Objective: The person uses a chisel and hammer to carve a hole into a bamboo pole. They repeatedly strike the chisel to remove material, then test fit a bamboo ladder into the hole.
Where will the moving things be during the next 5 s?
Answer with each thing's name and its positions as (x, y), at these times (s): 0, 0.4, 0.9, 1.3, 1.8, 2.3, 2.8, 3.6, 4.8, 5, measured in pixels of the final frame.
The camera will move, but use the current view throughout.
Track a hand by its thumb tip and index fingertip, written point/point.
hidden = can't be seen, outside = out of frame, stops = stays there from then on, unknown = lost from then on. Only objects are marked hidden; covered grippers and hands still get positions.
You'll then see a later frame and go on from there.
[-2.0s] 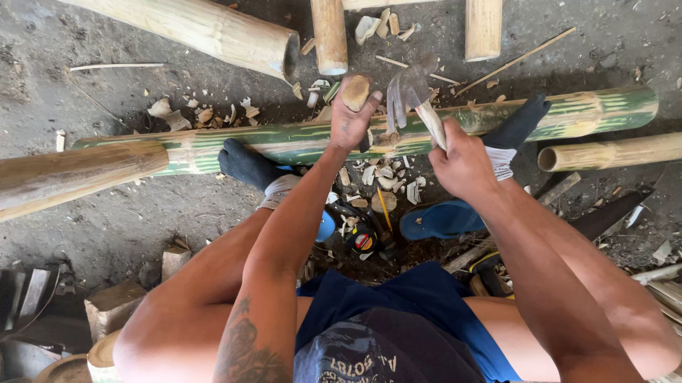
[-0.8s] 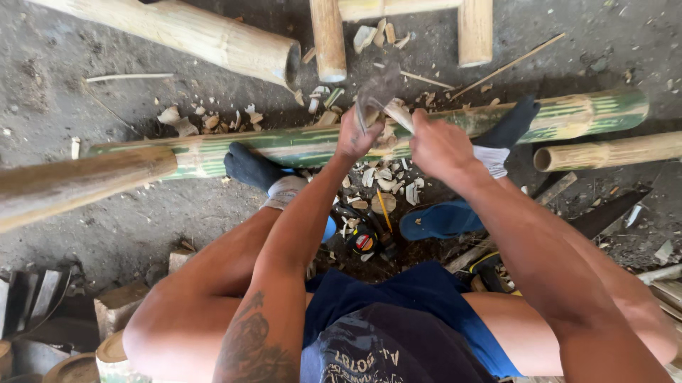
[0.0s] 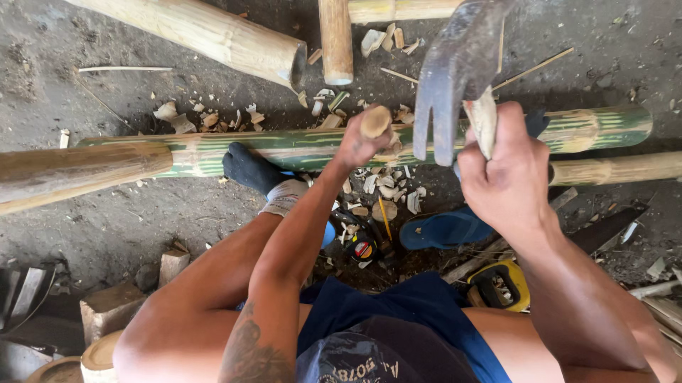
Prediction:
claw hammer with wooden handle: (477, 101) (457, 113) (450, 118) (407, 131) (389, 157) (435, 121) (420, 132) (348, 126) (407, 130) (404, 126)
chisel with wooden handle: (373, 131) (373, 130) (367, 127) (364, 142) (361, 159) (352, 89) (332, 125) (330, 139) (316, 129) (321, 137)
left hand: (390, 136)/(389, 123) (391, 132)/(391, 119) (383, 127)/(381, 118) (391, 136)/(389, 119) (387, 154)/(383, 147) (349, 63)/(317, 53) (348, 111)/(333, 103) (352, 132)/(337, 117) (316, 110)/(310, 110) (316, 113)/(311, 113)
right hand: (476, 142)/(479, 122) (459, 152)/(460, 132) (452, 152)/(457, 136) (426, 152)/(433, 144) (409, 181)/(412, 164) (439, 155)/(447, 144) (427, 163)/(431, 153) (380, 145)/(381, 125) (421, 160)/(425, 149) (417, 156)/(420, 145)

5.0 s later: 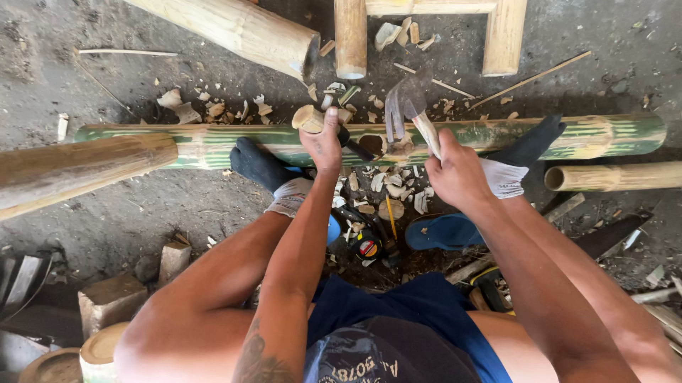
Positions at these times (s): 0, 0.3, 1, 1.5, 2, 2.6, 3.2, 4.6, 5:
claw hammer with wooden handle: (422, 126) (404, 114) (379, 108) (409, 92) (424, 135) (437, 96) (409, 110) (400, 143) (440, 132)
chisel with wooden handle: (335, 132) (334, 134) (366, 135) (369, 144) (359, 113) (359, 105) (357, 136) (357, 162) (369, 129)
left hand: (331, 107)/(326, 107) (340, 113)/(329, 114) (387, 129)/(373, 121) (394, 142)/(381, 134) (382, 100)/(364, 94) (381, 102)/(369, 91) (375, 134)/(365, 116) (387, 159)/(385, 145) (394, 127)/(382, 111)
right hand: (433, 158)/(437, 146) (420, 143)/(423, 131) (412, 140)/(411, 125) (438, 136)/(442, 121) (433, 170)/(439, 158) (437, 119)/(446, 103) (426, 138)/(435, 116) (412, 167)/(420, 150) (448, 160)/(453, 151)

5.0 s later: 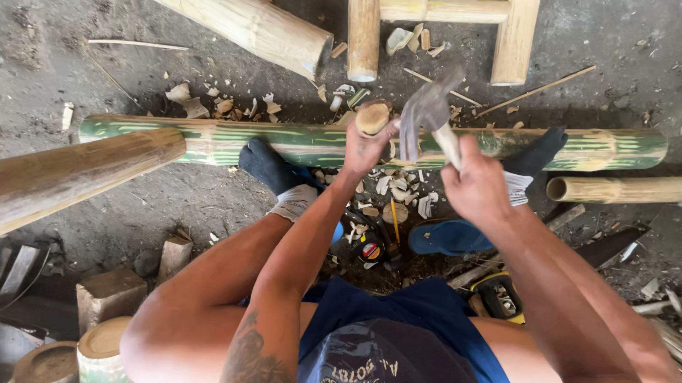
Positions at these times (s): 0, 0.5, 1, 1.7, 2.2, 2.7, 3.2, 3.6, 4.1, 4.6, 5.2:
claw hammer with wooden handle: (443, 136) (398, 147) (460, 168) (436, 230) (410, 215) (401, 213) (408, 229) (402, 233) (390, 211) (398, 191) (455, 213)
chisel with wooden handle: (372, 129) (374, 161) (393, 127) (384, 178) (375, 173) (373, 171) (371, 183) (368, 181) (369, 170) (367, 167) (400, 160)
left hand: (397, 128)/(386, 111) (402, 148)/(398, 135) (406, 143)/(407, 107) (381, 208)/(403, 184) (377, 203)/(397, 178) (376, 200)/(388, 173) (360, 209)/(384, 195) (354, 201)/(383, 186) (368, 197)/(383, 182) (392, 171)/(399, 160) (399, 166)/(413, 155)
right hand: (450, 164)/(456, 156) (424, 159)/(420, 140) (451, 179)/(461, 174) (428, 235)/(432, 222) (407, 226)/(422, 216) (405, 237)/(418, 229) (400, 238)/(414, 229) (394, 242)/(411, 227) (379, 231)/(405, 223) (395, 198)/(409, 190) (445, 222)/(459, 219)

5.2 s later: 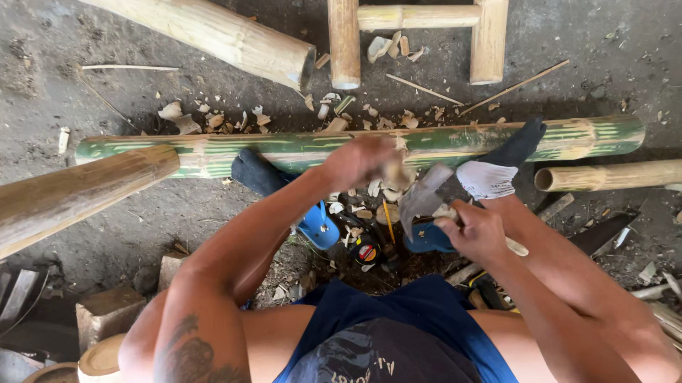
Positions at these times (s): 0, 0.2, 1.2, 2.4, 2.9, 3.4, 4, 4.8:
claw hammer with wooden handle: (444, 213) (424, 240) (412, 236) (408, 219) (416, 215) (419, 238) (442, 231) (430, 220)
chisel with wooden handle: (388, 165) (368, 203) (377, 193) (379, 176) (382, 184) (392, 183) (395, 175) (395, 176)
left hand: (387, 171)/(399, 159) (363, 212)/(380, 214) (370, 213)/(390, 202) (385, 203)/(403, 180) (376, 214)/(399, 203) (394, 211)/(418, 193) (398, 199)/(419, 179) (401, 199)/(419, 188)
right hand: (435, 222)/(449, 218) (418, 252)/(437, 243) (405, 248)/(430, 239) (410, 239)/(429, 234) (411, 226)/(436, 221) (413, 252)/(431, 239) (434, 230)/(438, 230) (428, 230)/(435, 231)

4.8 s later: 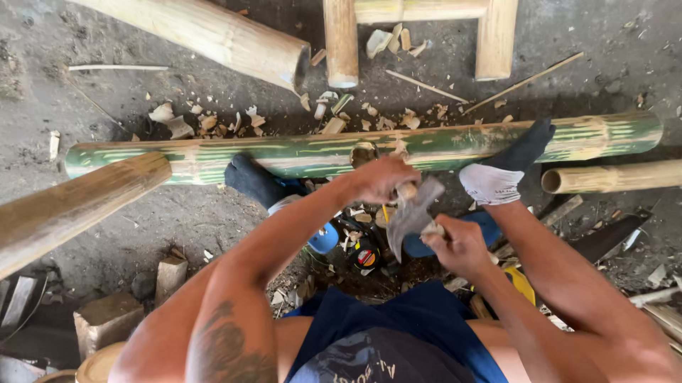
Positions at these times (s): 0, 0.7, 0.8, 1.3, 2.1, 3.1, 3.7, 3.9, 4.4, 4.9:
claw hammer with wooden handle: (429, 227) (404, 256) (402, 254) (376, 237) (392, 227) (388, 245) (382, 249) (380, 251) (372, 237) (388, 217)
chisel with wooden handle: (394, 179) (356, 190) (356, 188) (355, 182) (368, 173) (350, 178) (349, 179) (348, 179) (350, 174) (364, 160)
left hand: (401, 202)/(419, 191) (354, 203)/(370, 196) (351, 203)/(369, 195) (353, 197)/(368, 185) (355, 190)/(390, 186) (350, 192)/(364, 186) (350, 192)/(364, 184) (350, 190)/(365, 185) (348, 189)/(364, 178) (364, 178)/(378, 158)
right hand: (428, 238)/(435, 238) (398, 267)/(416, 255) (396, 268)/(421, 258) (371, 254)/(398, 239) (387, 241)/(409, 230) (384, 260)/(413, 251) (378, 263)/(408, 252) (377, 266)/(407, 255) (367, 248)/(394, 235) (381, 215)/(402, 216)

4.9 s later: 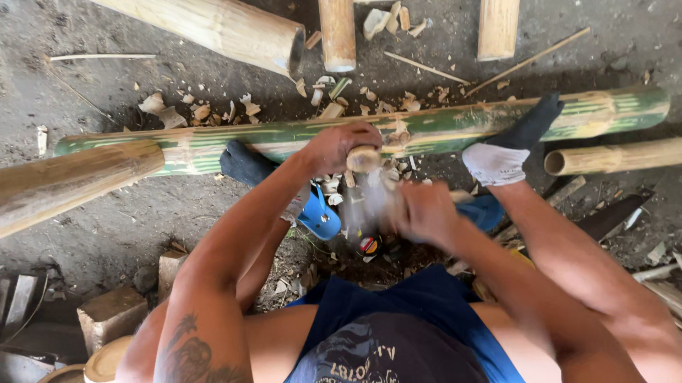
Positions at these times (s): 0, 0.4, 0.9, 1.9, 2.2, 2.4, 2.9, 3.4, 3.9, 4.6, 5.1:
claw hammer with wooden handle: (389, 207) (412, 210) (403, 233) (400, 183) (409, 210) (406, 216) (393, 239) (387, 236) (419, 178) (424, 190) (426, 204)
chisel with wooden handle: (362, 151) (361, 179) (366, 172) (363, 159) (363, 172) (361, 170) (356, 170) (360, 157) (358, 153) (326, 94) (315, 105)
left hand: (364, 169)/(377, 148) (355, 193)/(376, 181) (365, 182)/(385, 175) (357, 172)/(380, 165) (353, 187)/(381, 173) (358, 186)/(377, 170) (353, 185)/(370, 168) (357, 172)/(370, 149) (364, 167)/(370, 146) (341, 108)/(326, 77) (320, 114)/(332, 90)
right hand: (382, 206)/(404, 206) (410, 224)/(432, 222) (400, 247)/(427, 241) (399, 193)/(417, 191) (408, 221)/(429, 220) (403, 226)/(427, 225) (390, 255)/(416, 244) (374, 241)/(395, 219) (417, 191)/(434, 189) (429, 194)/(436, 203) (379, 171)/(384, 162)

